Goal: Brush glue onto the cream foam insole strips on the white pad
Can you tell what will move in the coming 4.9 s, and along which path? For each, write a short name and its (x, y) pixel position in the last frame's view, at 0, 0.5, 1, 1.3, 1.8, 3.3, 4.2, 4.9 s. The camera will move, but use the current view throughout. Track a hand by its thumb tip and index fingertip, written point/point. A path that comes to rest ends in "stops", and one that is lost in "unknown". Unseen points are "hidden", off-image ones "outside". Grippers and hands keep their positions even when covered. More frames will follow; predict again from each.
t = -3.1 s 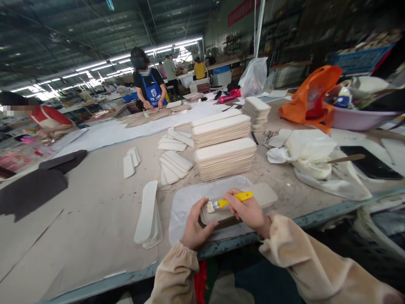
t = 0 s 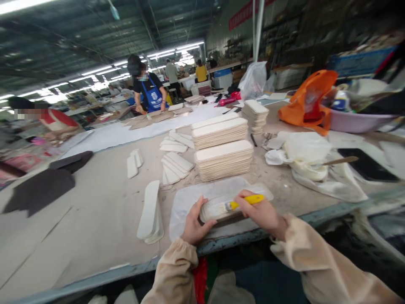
yellow-handled glue brush: (240, 203) (266, 191) (295, 179) (300, 177) (307, 179) (273, 183) (283, 181) (310, 168)
cream foam insole strip: (148, 209) (148, 209) (149, 209) (152, 203) (160, 202) (236, 201) (240, 200) (269, 202)
beige oblong insole board: (234, 203) (234, 203) (234, 203) (234, 203) (234, 203) (234, 203) (240, 203) (270, 203)
left hand: (216, 221)/(205, 196) (208, 221)/(197, 205) (151, 225)/(147, 226) (152, 224)/(148, 224) (156, 213)/(150, 205) (213, 202)/(212, 199) (212, 201)/(213, 198) (260, 205)/(256, 208)

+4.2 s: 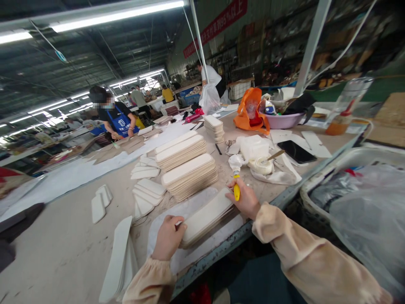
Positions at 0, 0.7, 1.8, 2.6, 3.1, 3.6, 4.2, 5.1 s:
yellow-handled glue brush: (237, 185) (247, 171) (247, 173) (249, 174) (232, 157) (216, 149) (238, 187) (196, 213)
cream foam insole strip: (208, 215) (225, 210) (235, 216) (230, 221) (192, 186) (187, 167) stops
beige oblong insole board: (208, 217) (224, 212) (234, 218) (230, 223) (193, 188) (187, 168) stops
left hand: (183, 224)/(185, 219) (220, 215)/(221, 218) (240, 242)/(245, 243) (229, 248)/(230, 246) (170, 202)/(172, 207) unknown
right hand: (227, 194)/(231, 187) (234, 176)/(244, 171) (234, 177)/(244, 171) (236, 176)/(246, 172) (217, 162)/(228, 159) (206, 154)/(213, 151) (234, 183)/(228, 185) (192, 211)/(194, 214)

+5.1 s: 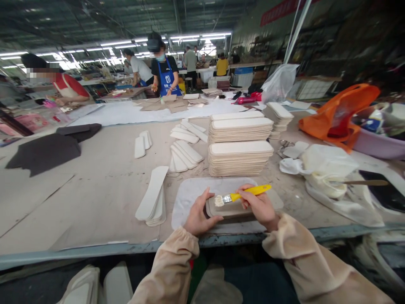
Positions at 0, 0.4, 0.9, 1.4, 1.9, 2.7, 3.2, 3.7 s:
yellow-handled glue brush: (243, 194) (240, 195) (287, 191) (252, 199) (264, 199) (268, 211) (254, 199) (250, 198)
right hand: (240, 190)/(239, 193) (239, 191)/(236, 195) (284, 188)/(279, 190) (249, 194)/(247, 197) (261, 196)/(258, 199) (267, 209)/(267, 212) (246, 195)/(244, 199) (246, 195)/(243, 197)

